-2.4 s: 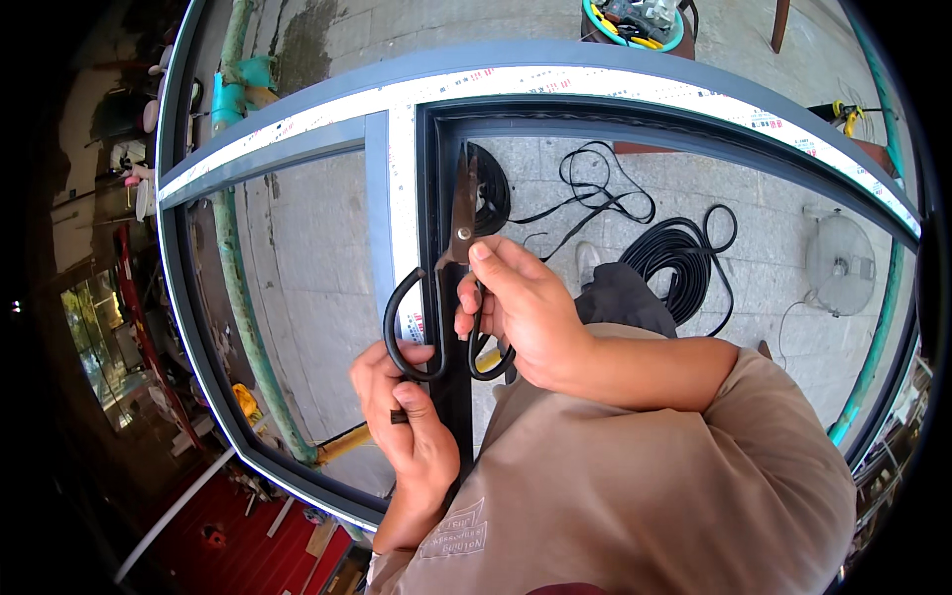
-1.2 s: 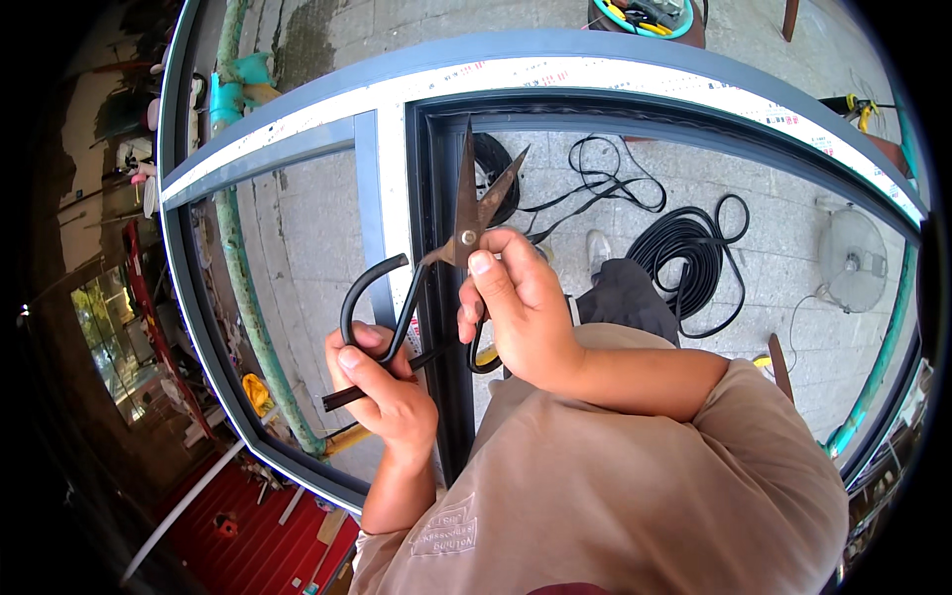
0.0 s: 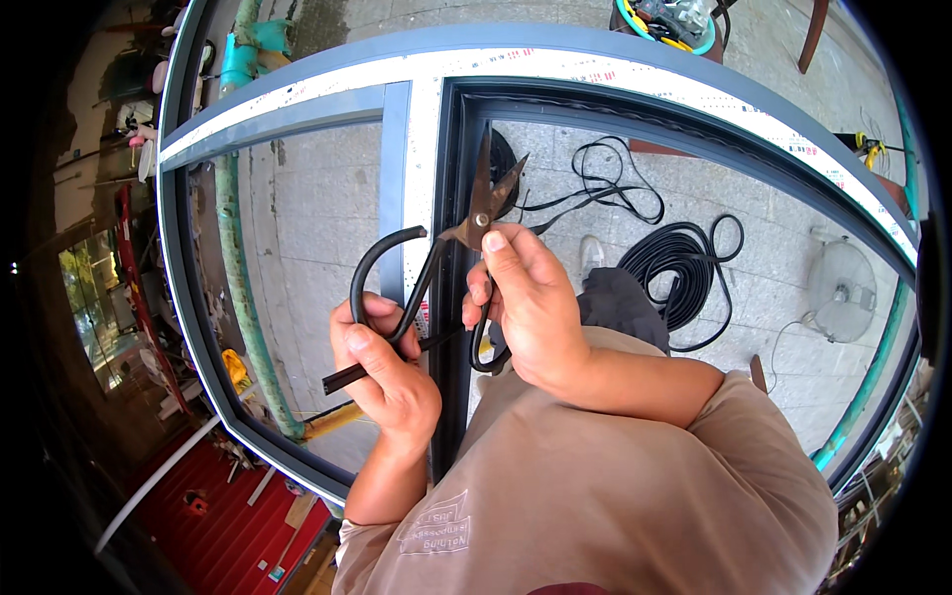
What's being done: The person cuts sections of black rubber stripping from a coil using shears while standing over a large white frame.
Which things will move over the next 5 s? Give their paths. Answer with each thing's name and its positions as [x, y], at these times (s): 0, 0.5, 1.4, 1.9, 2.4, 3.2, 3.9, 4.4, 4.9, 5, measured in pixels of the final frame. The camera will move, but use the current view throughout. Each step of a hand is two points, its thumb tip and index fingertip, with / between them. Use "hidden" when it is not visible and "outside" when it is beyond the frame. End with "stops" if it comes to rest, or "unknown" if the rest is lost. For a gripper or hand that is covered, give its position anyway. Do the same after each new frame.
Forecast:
black-handled metal shears: [472, 232] [486, 230] [490, 228] [488, 232] [495, 236] [476, 229] [515, 266] [498, 283] stops
black rubber strip: [350, 375] [343, 371] [354, 361] [357, 367] [361, 364] [347, 363] [400, 352] [459, 341] stops
left hand: [345, 325]/[388, 313] [344, 318]/[383, 321] [360, 310]/[399, 311] [361, 316]/[402, 312] [366, 309]/[404, 316] [350, 316]/[390, 313] [401, 298]/[428, 316] [458, 297]/[454, 308] stops
right hand: [498, 233]/[475, 251] [499, 237]/[480, 243] [508, 231]/[489, 249] [505, 233]/[488, 253] [512, 239]/[499, 256] [494, 231]/[475, 251] [568, 242]/[567, 230] [508, 120]/[508, 105] [510, 102]/[507, 94] [508, 109]/[507, 103]

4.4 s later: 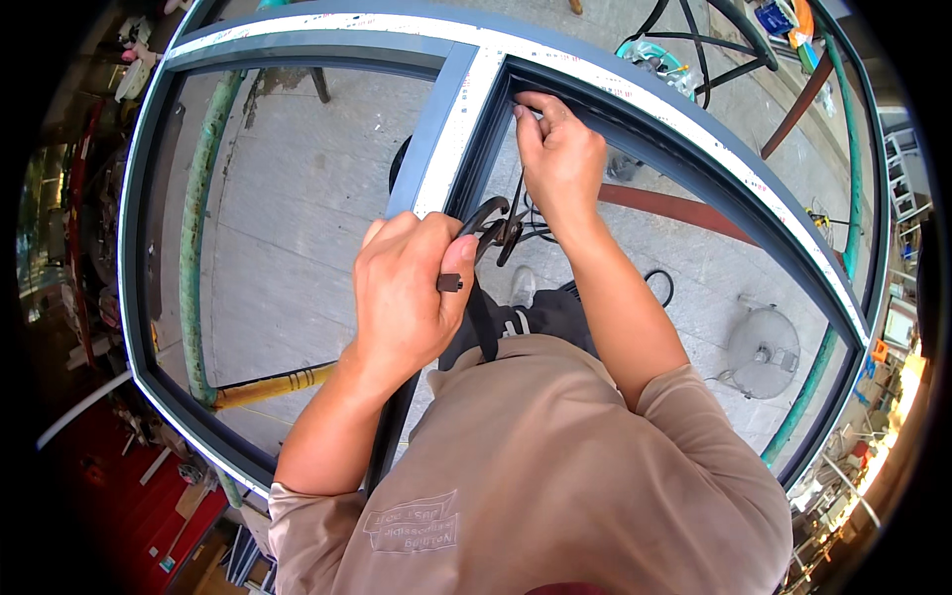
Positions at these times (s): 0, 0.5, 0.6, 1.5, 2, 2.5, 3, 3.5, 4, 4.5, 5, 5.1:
black-handled metal shears: [501, 232] [502, 232] [499, 232] [498, 230] [509, 235] [507, 237] [525, 239] [525, 272] [487, 348] [460, 436] [461, 446] [465, 446]
black rubber strip: [449, 283] [454, 279] [453, 279] [452, 277] [439, 273] [409, 250] [426, 264] [532, 392] [528, 442] [489, 467] [507, 480] [515, 475]
left hand: [463, 236]/[450, 250] [469, 235]/[453, 250] [469, 235]/[453, 250] [466, 233]/[452, 248] [461, 231]/[448, 254] [436, 211]/[429, 242] [452, 222]/[447, 252] [535, 345]/[507, 350] [525, 426]/[523, 426] [477, 483]/[491, 457] [492, 472]/[492, 452] [499, 467]/[498, 447]
right hand: [523, 115]/[525, 104] [531, 101]/[530, 94] [527, 107]/[525, 102] [537, 108]/[542, 109] [566, 178]/[571, 177] [507, 268]/[507, 246] [523, 267]/[514, 258] [523, 272]/[508, 250] [502, 326]/[505, 324] [468, 422]/[475, 389] [473, 452]/[480, 436] [471, 460]/[490, 448]

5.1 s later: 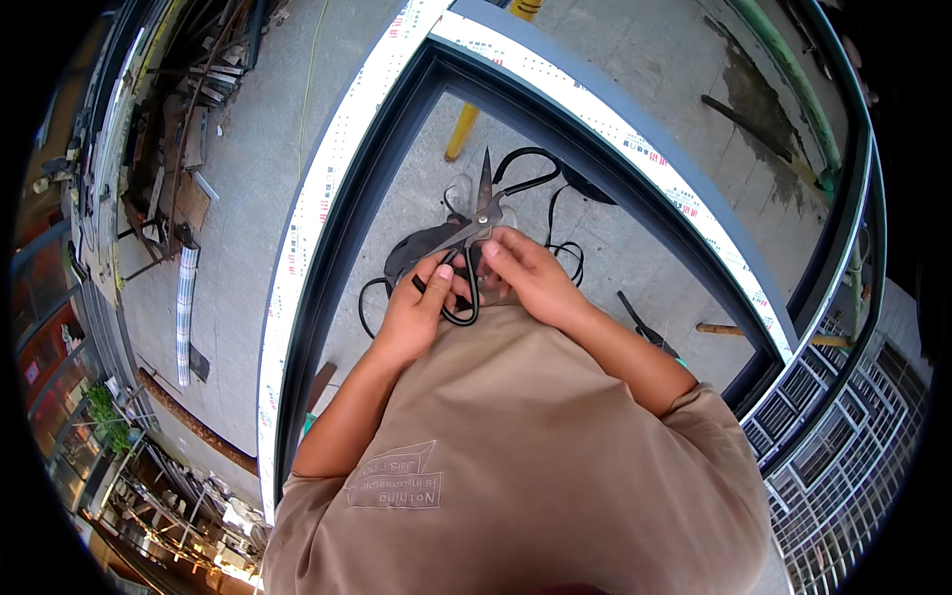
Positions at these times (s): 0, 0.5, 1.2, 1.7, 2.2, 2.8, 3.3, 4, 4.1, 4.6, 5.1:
black-handled metal shears: [482, 223] [456, 251] [554, 156] [529, 126] [526, 118] [534, 121] [526, 122] [540, 139] [521, 118] [376, 121] [369, 128]
black rubber strip: [421, 284] [444, 312] [387, 195] [387, 150] [390, 149] [392, 148] [392, 146] [383, 157] [378, 164] [342, 145] [277, 89]
left hand: [443, 267]/[461, 259] [463, 296]/[478, 287] [274, 66]/[322, 54] [334, 68]/[365, 63] [343, 65]/[370, 67] [345, 66]/[368, 69] [349, 65]/[371, 71] [345, 66]/[375, 53] [339, 68]/[375, 41] [313, 68]/[378, 62] [320, 66]/[365, 86]
right hand: [488, 243]/[478, 258] [446, 265]/[444, 248] [548, 185]/[579, 169] [535, 154]/[573, 150] [525, 148]/[565, 144] [530, 155]/[573, 150] [520, 155]/[560, 149] [511, 160]/[542, 145] [488, 143]/[520, 131] [361, 150]/[391, 155] [473, 105]/[474, 85]

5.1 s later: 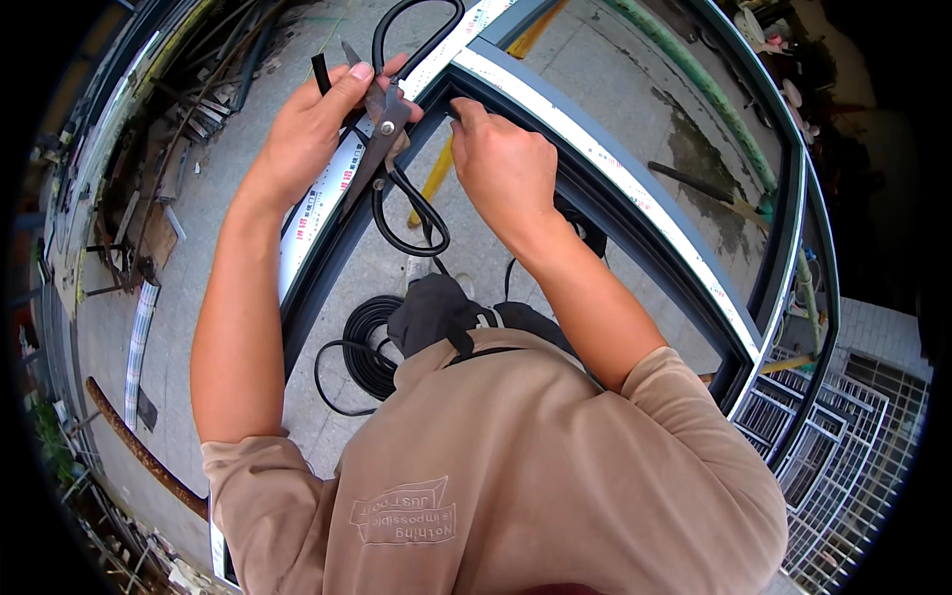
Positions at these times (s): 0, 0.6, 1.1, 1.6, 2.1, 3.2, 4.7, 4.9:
black rubber strip: [323, 77] [330, 75] [344, 70] [341, 70] [341, 73] [334, 76] [321, 81] [320, 80]
left hand: [366, 65]/[390, 95] [374, 67]/[396, 97] [380, 69]/[410, 68] [381, 69]/[412, 69] [381, 69]/[407, 89] [377, 71]/[398, 99] stops
right hand: [465, 132]/[467, 116] [468, 119]/[468, 122] [461, 111]/[466, 110] [457, 111]/[463, 109] [463, 121]/[473, 117] [459, 116]/[467, 117] [431, 175]/[451, 118] [430, 177]/[449, 121]

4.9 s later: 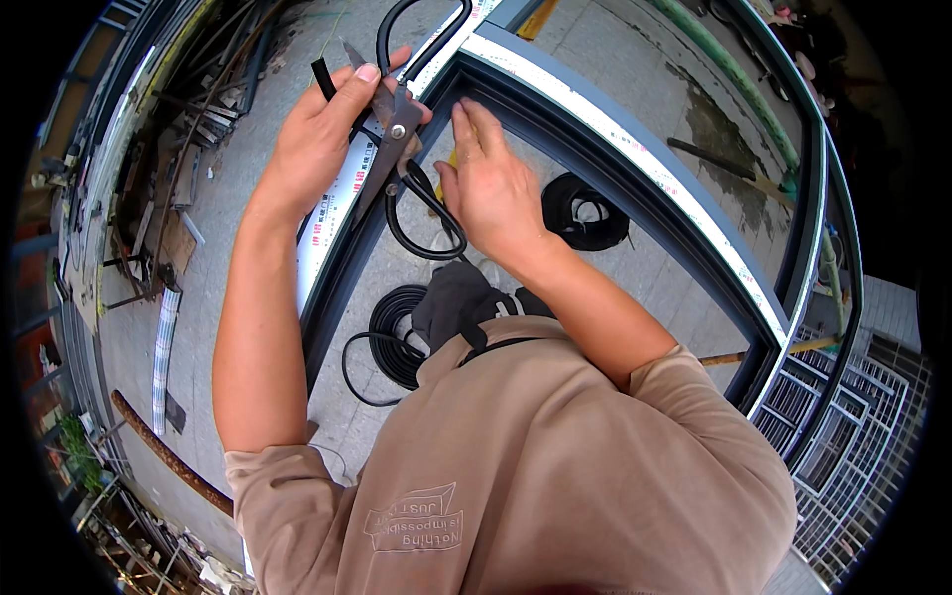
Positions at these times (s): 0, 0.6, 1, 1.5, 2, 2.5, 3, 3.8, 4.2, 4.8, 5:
black-handled metal shears: [399, 131] [398, 133] [395, 134] [394, 129] [456, 96] [448, 45] outside [465, 16] [446, 51] [442, 67] [453, 54]
black rubber strip: [323, 80] [324, 81] [322, 83] [322, 80] [422, 218] [447, 188] [374, 185] [382, 185] [388, 196] [441, 179] [449, 177]
left hand: [373, 66]/[403, 91] [374, 66]/[405, 83] [369, 66]/[399, 96] [371, 67]/[401, 90] [432, 36]/[447, 53] [381, 34]/[393, 53] [255, 107]/[302, 83] [262, 95]/[316, 76] [276, 96]/[330, 71] [356, 63]/[403, 51] [361, 61]/[399, 54]
right hand: [448, 169]/[463, 111] [461, 173]/[479, 114] [487, 205]/[484, 173] [479, 109]/[456, 63] [473, 44]/[466, 26] [470, 29]/[471, 17] [462, 7]/[458, 20] [456, 30]/[445, 36] [434, 91]/[439, 75] [426, 82]/[431, 80] [432, 59]/[431, 72]

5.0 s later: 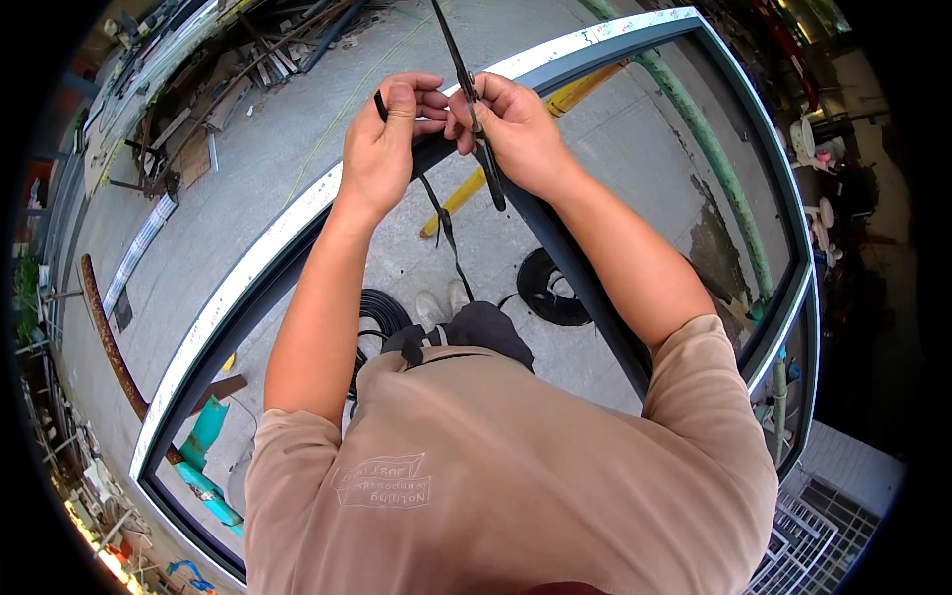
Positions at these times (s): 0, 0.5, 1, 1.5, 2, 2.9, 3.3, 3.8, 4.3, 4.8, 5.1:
black-handled metal shears: [472, 101] [635, 98] [598, 194] [573, 63] [552, 60] [536, 50] [546, 56] [602, 157] [597, 201] [587, 69] [607, 58]
black rubber strip: [431, 196] [423, 193] [426, 193] [432, 187] [433, 186] [432, 187] [445, 188] [524, 217] [489, 212] [493, 210] [511, 221]
left hand: [402, 81]/[435, 85] [393, 80]/[432, 86] [397, 82]/[435, 90] [388, 87]/[420, 93] [379, 87]/[415, 93] [366, 84]/[397, 88] [410, 94]/[424, 103] [525, 186]/[541, 167] [518, 189]/[528, 179] [515, 186]/[531, 174] [518, 189]/[553, 165]
right hand: [453, 99]/[451, 109] [633, 117]/[633, 129] [590, 206]/[614, 217] [552, 70]/[549, 85] [524, 68]/[527, 83] [523, 67]/[519, 83] [526, 61]/[512, 78] [583, 166]/[589, 181] [571, 218]/[584, 226] [574, 72]/[563, 96] [589, 45]/[577, 64]

